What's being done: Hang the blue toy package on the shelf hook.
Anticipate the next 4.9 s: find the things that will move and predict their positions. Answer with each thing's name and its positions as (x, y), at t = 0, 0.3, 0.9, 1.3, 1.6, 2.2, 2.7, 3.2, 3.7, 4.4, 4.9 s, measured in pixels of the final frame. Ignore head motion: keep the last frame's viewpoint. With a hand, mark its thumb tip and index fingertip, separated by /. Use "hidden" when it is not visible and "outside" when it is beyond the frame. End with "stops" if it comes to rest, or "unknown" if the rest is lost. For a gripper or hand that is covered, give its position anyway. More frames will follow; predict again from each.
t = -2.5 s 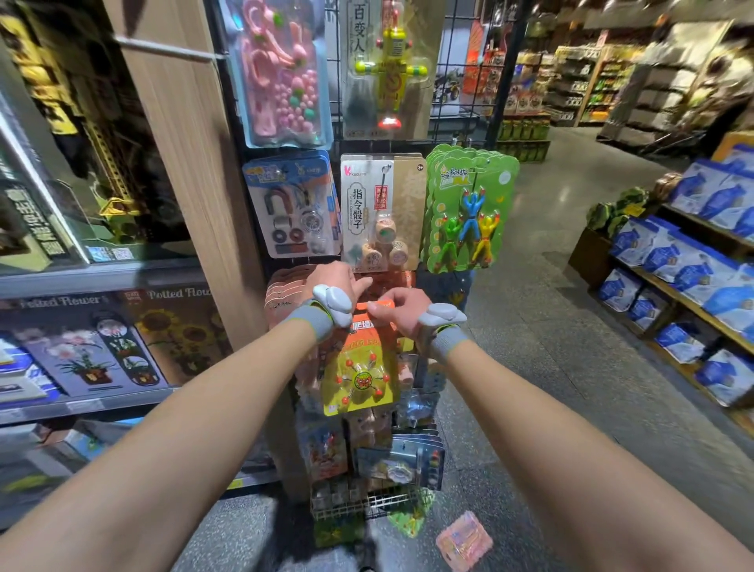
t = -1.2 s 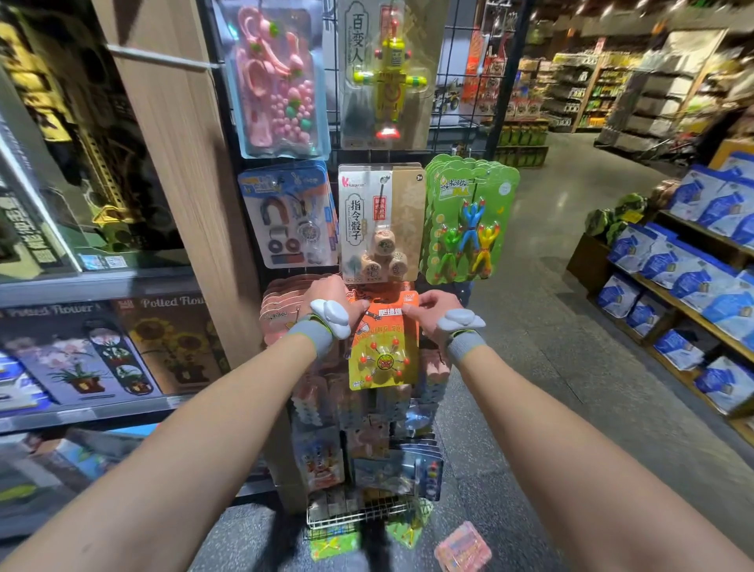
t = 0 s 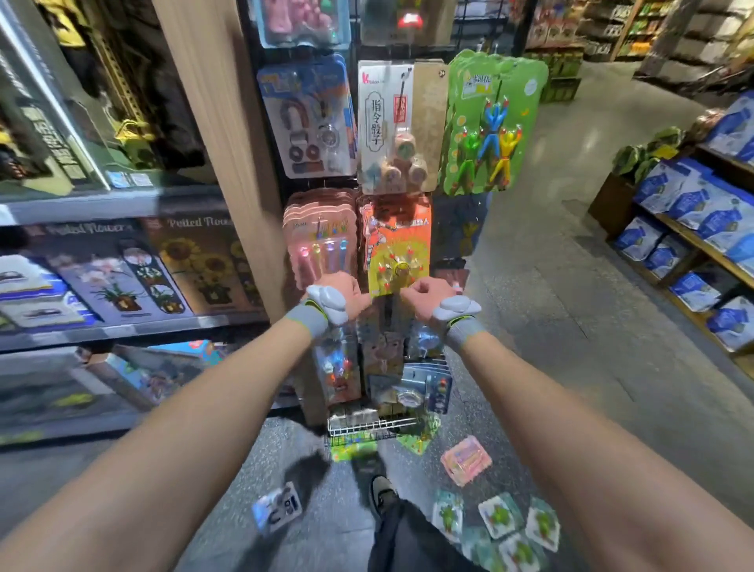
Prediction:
blue toy package with green figure: (491, 561) (491, 561) (491, 561) (491, 561) (491, 561) (491, 561) (500, 568) (490, 558) (463, 511) (390, 439) (405, 356)
blue toy package with green figure: (475, 545) (475, 545) (475, 545) (475, 545) (475, 545) (475, 545) (482, 555) (474, 558) (452, 513) (365, 447) (372, 360)
left hand: (368, 293)/(349, 310) (386, 405)/(367, 416) (423, 521)/(412, 527) outside outside outside (476, 567)/outside outside (454, 534)/(453, 533) (384, 452)/(384, 434) (401, 356)/(396, 348)
right hand: (405, 293)/(416, 303) (411, 395)/(428, 414) (490, 535)/(499, 557) outside outside outside outside outside (457, 527)/(468, 551) (389, 431)/(407, 427) (394, 295)/(412, 302)

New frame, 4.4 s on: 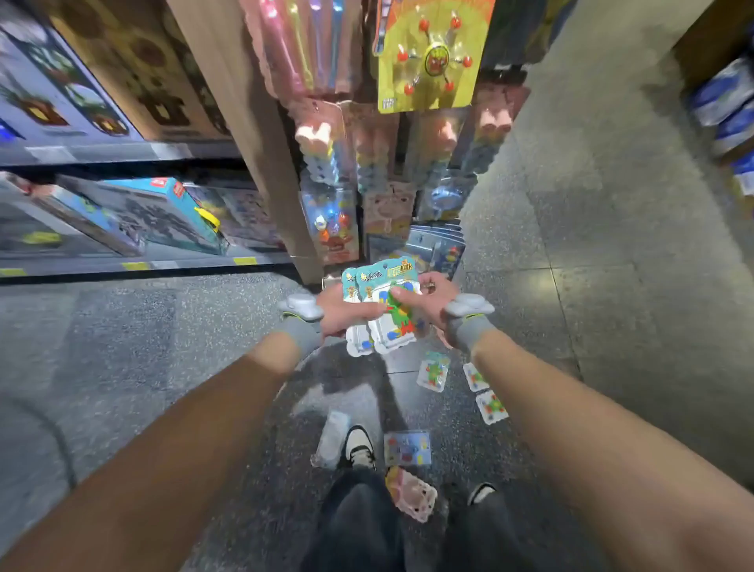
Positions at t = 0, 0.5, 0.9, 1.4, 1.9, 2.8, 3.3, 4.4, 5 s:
blue toy package with green figure: (395, 307) (445, 184) outside hidden hidden hidden hidden hidden hidden
blue toy package with green figure: (362, 311) (380, 194) (477, 68) outside outside outside outside hidden hidden
left hand: (384, 315)/(385, 295) (426, 192)/(419, 179) (567, 40)/(557, 28) outside unknown
right hand: (392, 293)/(413, 290) (429, 76)/(451, 106) outside outside unknown

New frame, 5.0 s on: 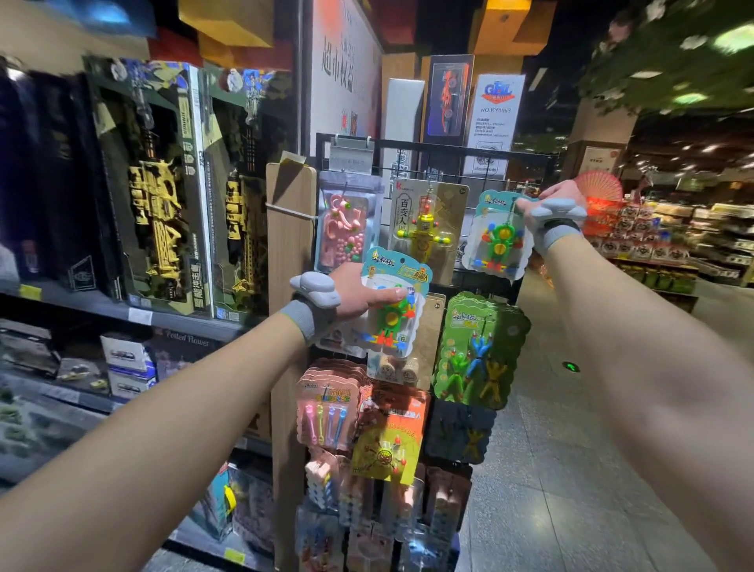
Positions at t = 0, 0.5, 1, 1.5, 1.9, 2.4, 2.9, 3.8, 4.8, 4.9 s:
blue toy package with green figure: (392, 303) (407, 311) (445, 306) (486, 285) (517, 235) (499, 229) (504, 234) (510, 238) (502, 251) hidden
left hand: (405, 291)/(402, 281) (418, 299)/(412, 290) (450, 292)/(453, 283) (470, 268)/(460, 282) (445, 261)/(434, 286) (420, 272)/(408, 292) (428, 281)/(419, 297) (422, 283)/(412, 298) (416, 453)/(387, 467) (418, 520)/(387, 528)
right hand: (520, 198)/(538, 199) (513, 235)/(515, 232) (453, 259)/(455, 269) (494, 235)/(498, 246) (537, 181)/(538, 188) (519, 175)/(517, 177) (524, 182)/(520, 183) (522, 190)/(533, 197) (503, 394)/(502, 412) (496, 483)/(493, 504)

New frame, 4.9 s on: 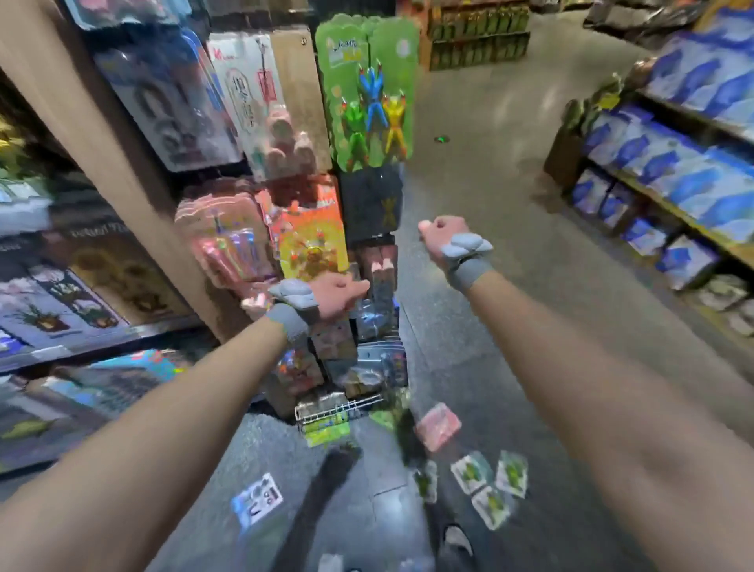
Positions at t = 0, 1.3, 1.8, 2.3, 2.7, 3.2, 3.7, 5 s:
blue toy package with green figure: (424, 482) (424, 482) (424, 478) (423, 481) (415, 482) (402, 486) (387, 482) (264, 325)
blue toy package with green figure: (492, 506) (492, 506) (490, 508) (487, 510) (467, 475) (466, 470) (438, 476) (301, 324)
blue toy package with green figure: (471, 472) (471, 472) (471, 472) (471, 472) (471, 472) (472, 465) (439, 470) (292, 323)
left hand: (368, 280)/(345, 297) (442, 484)/(438, 493) (433, 478)/(408, 477) (433, 485)/(421, 482) (422, 485)/(416, 483) (410, 483)/(396, 485) (390, 480)/(379, 481) (279, 318)/(280, 314)
right hand: (423, 221)/(425, 241) (502, 498)/(509, 500) unknown

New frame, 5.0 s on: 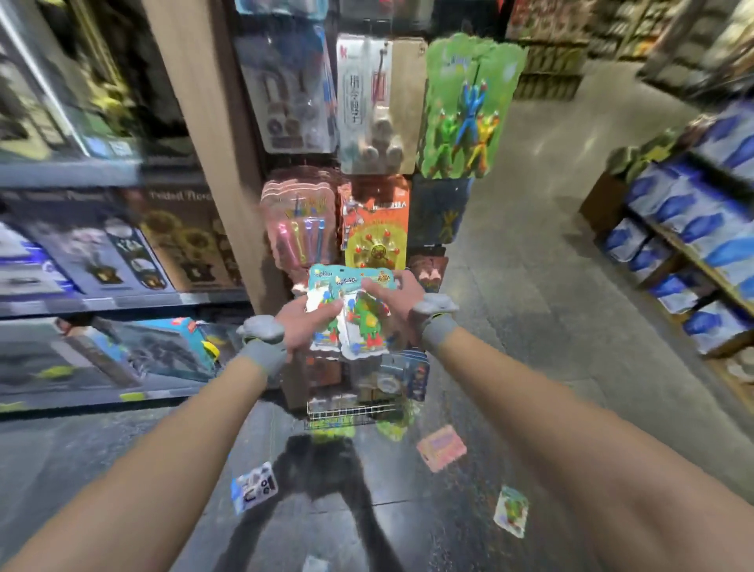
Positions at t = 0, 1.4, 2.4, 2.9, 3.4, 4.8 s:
blue toy package with green figure: (329, 309) (374, 52) (366, 15) (372, 16) (373, 15) (420, 23)
blue toy package with green figure: (366, 314) outside outside outside outside outside
blue toy package with green figure: (356, 311) (387, 38) outside outside outside (473, 20)
left hand: (347, 304)/(343, 301) (393, 19)/(372, 40) outside outside outside outside/(455, 3)
right hand: (357, 276)/(384, 278) outside outside outside outside outside

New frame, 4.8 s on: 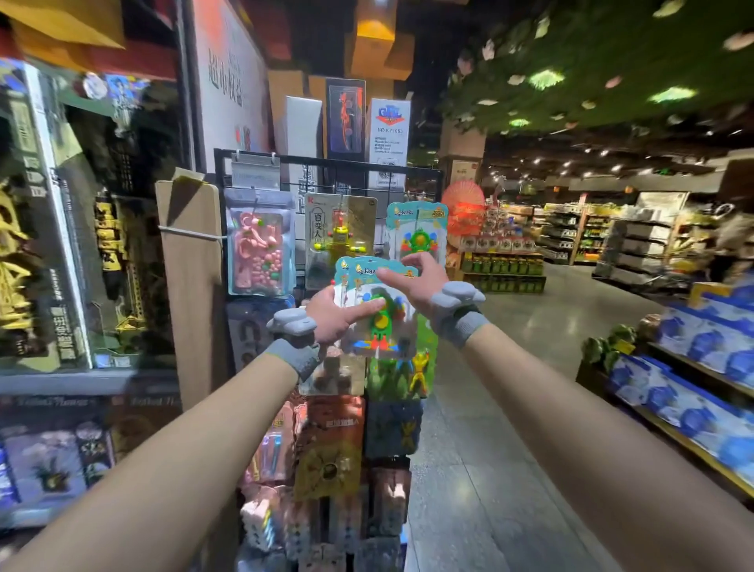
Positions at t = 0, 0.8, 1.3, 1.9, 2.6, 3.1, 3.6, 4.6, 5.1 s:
blue toy package with green figure: (351, 304) (349, 296) (336, 286) (326, 290) (342, 292) (336, 291) (337, 295) (375, 280) (412, 258)
blue toy package with green figure: (382, 309) (393, 300) (414, 237) (411, 235) (414, 241) (413, 239) (413, 245) (416, 239) hidden
left hand: (387, 303)/(372, 297) (355, 278)/(353, 291) (327, 264)/(323, 283) (318, 265)/(311, 284) (335, 269)/(325, 291) (328, 266)/(319, 286) (326, 271)/(317, 288) (365, 273)/(366, 269) (404, 257)/(387, 207)
right hand: (379, 268)/(402, 260) (387, 258)/(404, 255) (422, 191)/(428, 195) (417, 190)/(415, 192) (418, 196)/(414, 195) (423, 193)/(417, 193) (431, 202)/(428, 201) (437, 213)/(456, 213) (432, 211)/(436, 219)

